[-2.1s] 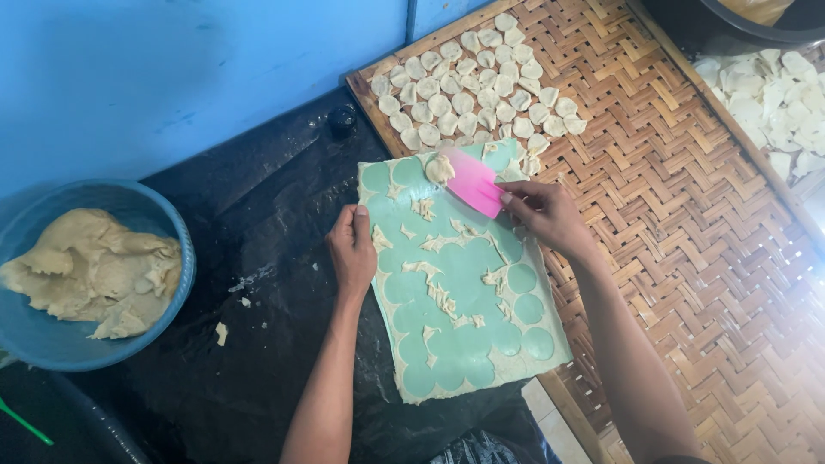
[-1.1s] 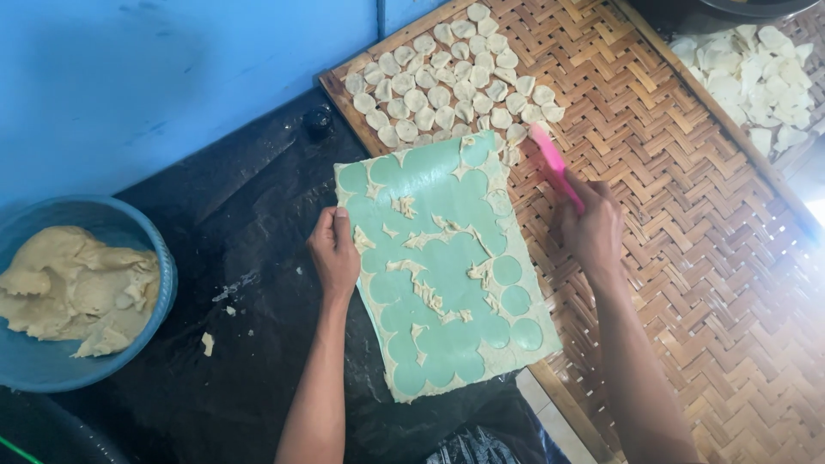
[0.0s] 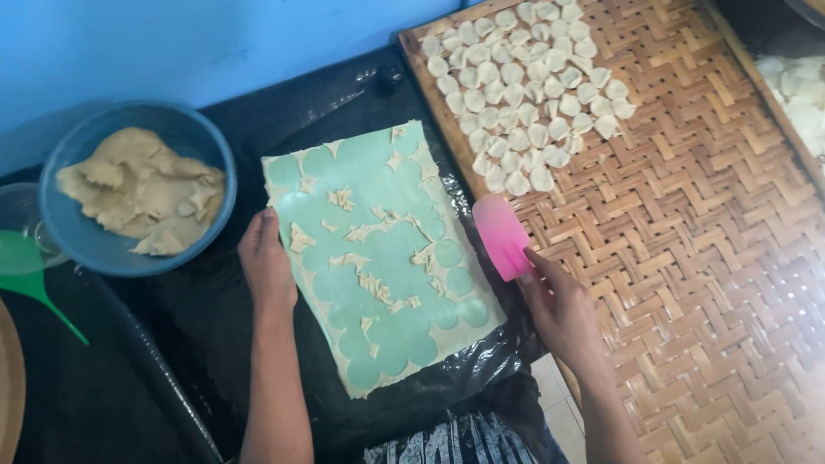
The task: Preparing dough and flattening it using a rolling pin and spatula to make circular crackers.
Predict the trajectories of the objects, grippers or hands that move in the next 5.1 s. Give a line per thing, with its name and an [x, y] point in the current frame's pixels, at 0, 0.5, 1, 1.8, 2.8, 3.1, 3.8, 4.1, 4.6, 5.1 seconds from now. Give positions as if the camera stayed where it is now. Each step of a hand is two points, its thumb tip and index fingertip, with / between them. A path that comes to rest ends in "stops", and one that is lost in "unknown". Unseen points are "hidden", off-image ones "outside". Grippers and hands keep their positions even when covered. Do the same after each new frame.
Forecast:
pink spatula: [509, 249] [493, 253] [498, 263] [480, 269] [468, 260] [470, 293] [390, 317] [388, 249] [435, 303] [401, 331]
light green plastic mat: [382, 258] [381, 256] [385, 252] [362, 228] [352, 215] [353, 218] [359, 210] [359, 211] [355, 212] [355, 226]
dough scraps: [374, 258] [373, 260] [368, 257] [344, 226] [344, 226] [341, 223] [339, 233] [337, 237] [336, 242] [335, 256]
left hand: [269, 211]/[289, 206] [269, 201]/[276, 186] [287, 278]/[289, 270] [267, 238]/[269, 238] [256, 227]/[271, 226] [254, 228]/[270, 227] [257, 226]/[273, 226] [261, 223]/[276, 225] [256, 226]/[274, 209] [315, 374]/[312, 380]
right hand: [527, 277]/[529, 250] [508, 283]/[508, 255] [516, 294]/[518, 265] [508, 291]/[498, 265] [497, 282]/[489, 257] [498, 318]/[491, 295] [419, 344]/[405, 321] [444, 280]/[420, 248] [468, 327]/[455, 287] [447, 324]/[420, 300]

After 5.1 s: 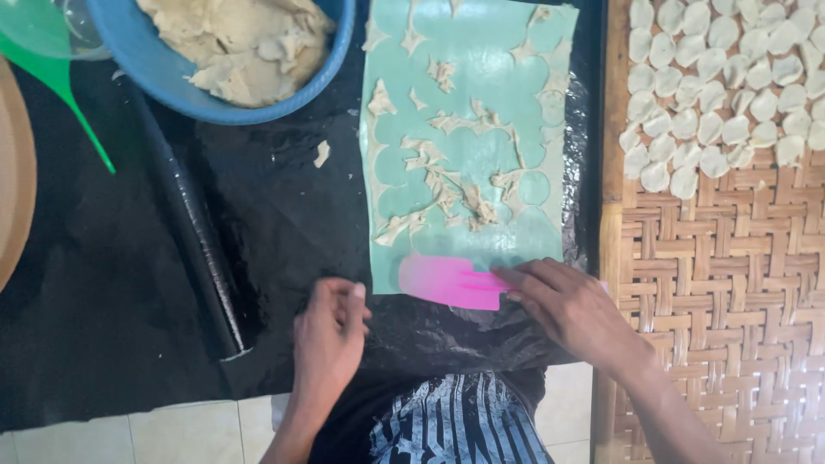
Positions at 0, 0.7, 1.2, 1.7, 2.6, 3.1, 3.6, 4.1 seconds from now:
pink spatula: [467, 284] [425, 262] [410, 207] [500, 252] [524, 296] [457, 293] [505, 178] [456, 201]
light green plastic mat: [465, 150] [466, 151] [468, 154] [465, 157] [446, 151] [416, 152] [414, 159] [416, 159]
dough scraps: [447, 178] [438, 180] [437, 165] [444, 164] [424, 140] [399, 140] [409, 129] [416, 116]
left hand: [360, 286]/[351, 289] [367, 277]/[380, 294] [380, 279]/[381, 297] [383, 270]/[383, 275] [335, 233]/[320, 225] [332, 246]/[354, 264] [327, 247]/[342, 269] [336, 257]/[351, 280]
right hand: [519, 297]/[503, 262] [483, 269]/[444, 241] [478, 234]/[439, 193] [547, 276]/[529, 241] [571, 317]/[554, 288] [504, 314]/[484, 283] [547, 210]/[535, 172] [496, 238]/[496, 215]

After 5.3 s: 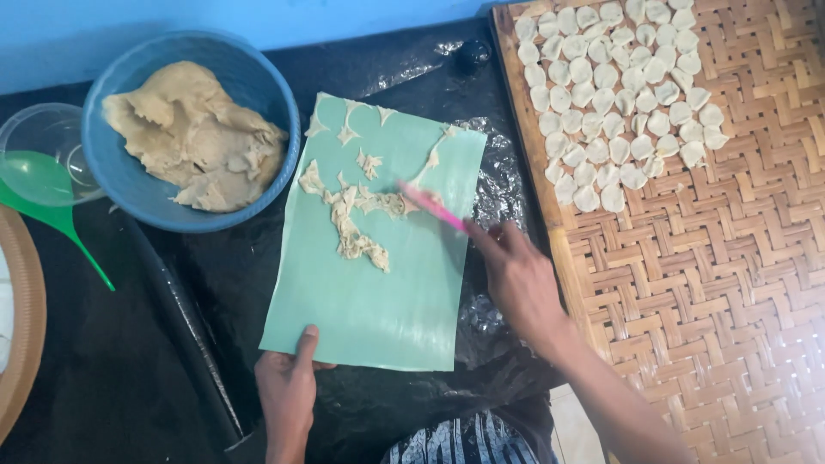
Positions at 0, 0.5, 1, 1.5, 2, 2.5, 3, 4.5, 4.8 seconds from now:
pink spatula: [443, 214] [501, 182] [427, 215] [477, 212] [418, 161] [442, 144] [408, 190] [440, 213] [380, 212]
light green plastic mat: [376, 236] [376, 237] [381, 241] [409, 246] [407, 259] [403, 258] [412, 264] stops
dough scraps: [361, 209] [361, 210] [366, 215] [393, 230] [393, 237] [391, 236] [395, 241] [401, 252] [401, 252]
left hand: [311, 329]/[317, 329] [292, 317]/[273, 299] [292, 318]/[279, 303] [326, 313]/[310, 277] [333, 319]/[309, 282] [328, 317]/[308, 281] [329, 319]/[312, 282] stops
right hand: [495, 248]/[474, 218] [526, 221]/[526, 197] [486, 255]/[459, 216] [509, 249]/[499, 220] [452, 178]/[448, 159] [483, 181]/[464, 149] [450, 197]/[426, 183] [485, 223]/[461, 206] [422, 199]/[397, 188]

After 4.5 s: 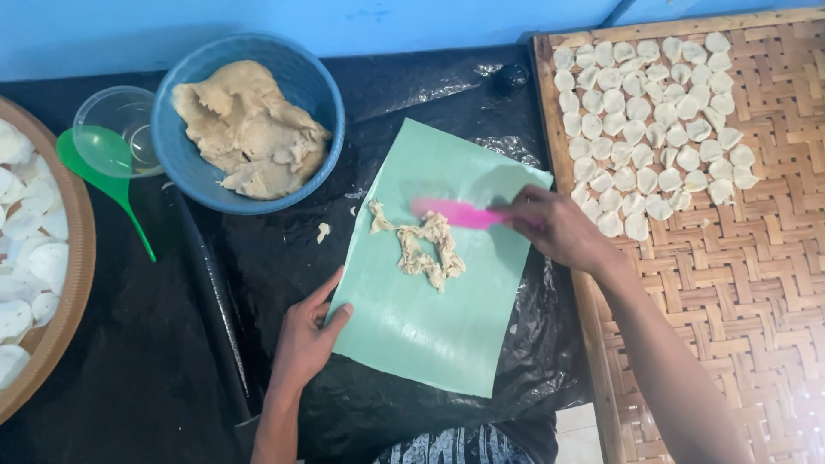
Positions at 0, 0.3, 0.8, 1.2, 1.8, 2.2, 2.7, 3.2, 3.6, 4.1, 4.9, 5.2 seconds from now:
pink spatula: [467, 215] [410, 209] [496, 222] [502, 235] [484, 272] [456, 292] [485, 245] [604, 213] [595, 192] stops
light green plastic mat: [438, 259] [438, 261] [432, 258] [442, 244] [445, 235] [441, 231] [429, 239] stops
black rolling pin: [219, 307] [219, 307] [219, 307] [219, 307] [219, 307] [219, 307] [219, 307] [219, 307] [206, 298] [367, 288] [419, 286] [417, 271]
dough scraps: [427, 249] [427, 249] [450, 263] [456, 250] [434, 279] [428, 273] [417, 260] stops
left hand: [350, 308]/[340, 268] [351, 308]/[341, 268] [344, 309]/[337, 281] [371, 319]/[357, 295] [371, 315]/[360, 290] [371, 315]/[359, 292] [307, 250]/[290, 234] [247, 233]/[199, 217] [253, 349]/[187, 336] [338, 340]/[315, 301] [402, 307]/[391, 263] [411, 274]/[387, 228]
right hand: [510, 229]/[488, 211] [451, 200]/[428, 187] [541, 245]/[513, 226] [534, 262]/[536, 246] [525, 313]/[514, 279] [494, 311]/[487, 289] [520, 278]/[514, 253] [608, 248]/[615, 217] [604, 246]/[614, 213] [498, 274]/[518, 233] [464, 287]/[462, 241] [460, 251]/[457, 213]

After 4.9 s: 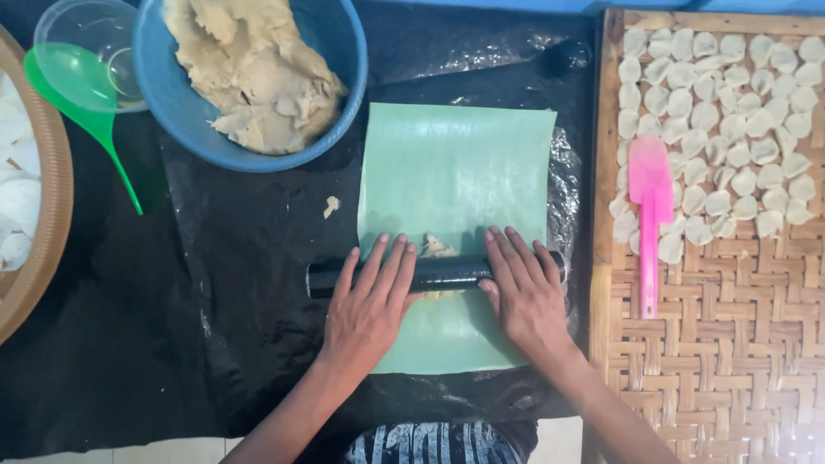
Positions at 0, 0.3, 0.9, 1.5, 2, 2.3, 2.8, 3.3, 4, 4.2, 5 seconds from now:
black rolling pin: [436, 273] [435, 257] [438, 215] [438, 213] [445, 239] [447, 214] [453, 182] [452, 182] [454, 210] [452, 225] [454, 234]
left hand: [415, 294]/[411, 245] [430, 259]/[411, 205] [429, 219]/[413, 186] [412, 233]/[408, 197] [386, 262]/[413, 231] [424, 217]/[415, 165] [436, 138]/[418, 72] [416, 200]/[419, 155] [416, 244]/[416, 184] [403, 274]/[409, 219] [407, 248]/[416, 215]
right hand: [484, 282]/[491, 233] [486, 242]/[490, 200] [486, 177]/[493, 137] [500, 230]/[508, 192] [505, 249]/[507, 219] [494, 210]/[507, 162] [490, 129]/[505, 81] [517, 151]/[518, 153] [499, 217]/[521, 172] [492, 253]/[517, 205] [503, 259]/[516, 224]

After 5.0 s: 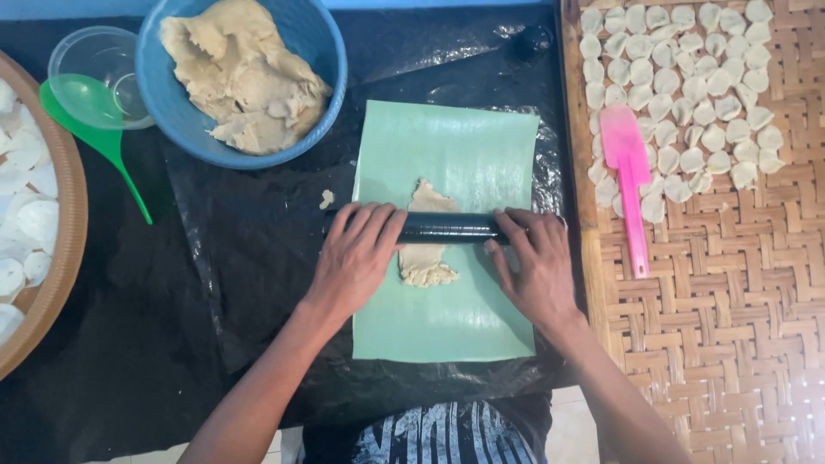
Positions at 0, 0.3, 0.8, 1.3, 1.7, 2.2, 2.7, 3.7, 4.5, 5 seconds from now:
black rolling pin: [442, 227] [443, 217] [449, 159] [454, 130] [441, 190] [442, 235] [449, 227] [450, 163] [450, 182] [451, 126]
left hand: [399, 245]/[402, 212] [417, 225]/[397, 169] [431, 101]/[409, 41] [422, 159]/[414, 110] [425, 220]/[400, 149] [406, 281]/[398, 234] [404, 247]/[404, 206] [421, 175]/[409, 126] [420, 182]/[402, 126] [437, 82]/[419, 34]
right hand: [491, 245]/[498, 211] [490, 225]/[498, 180] [502, 110]/[502, 87] [528, 62]/[525, 74] [482, 160]/[490, 133] [485, 259]/[496, 212] [504, 239]/[509, 206] [516, 98]/[538, 64] [468, 182]/[486, 130] [497, 53]/[511, 36]

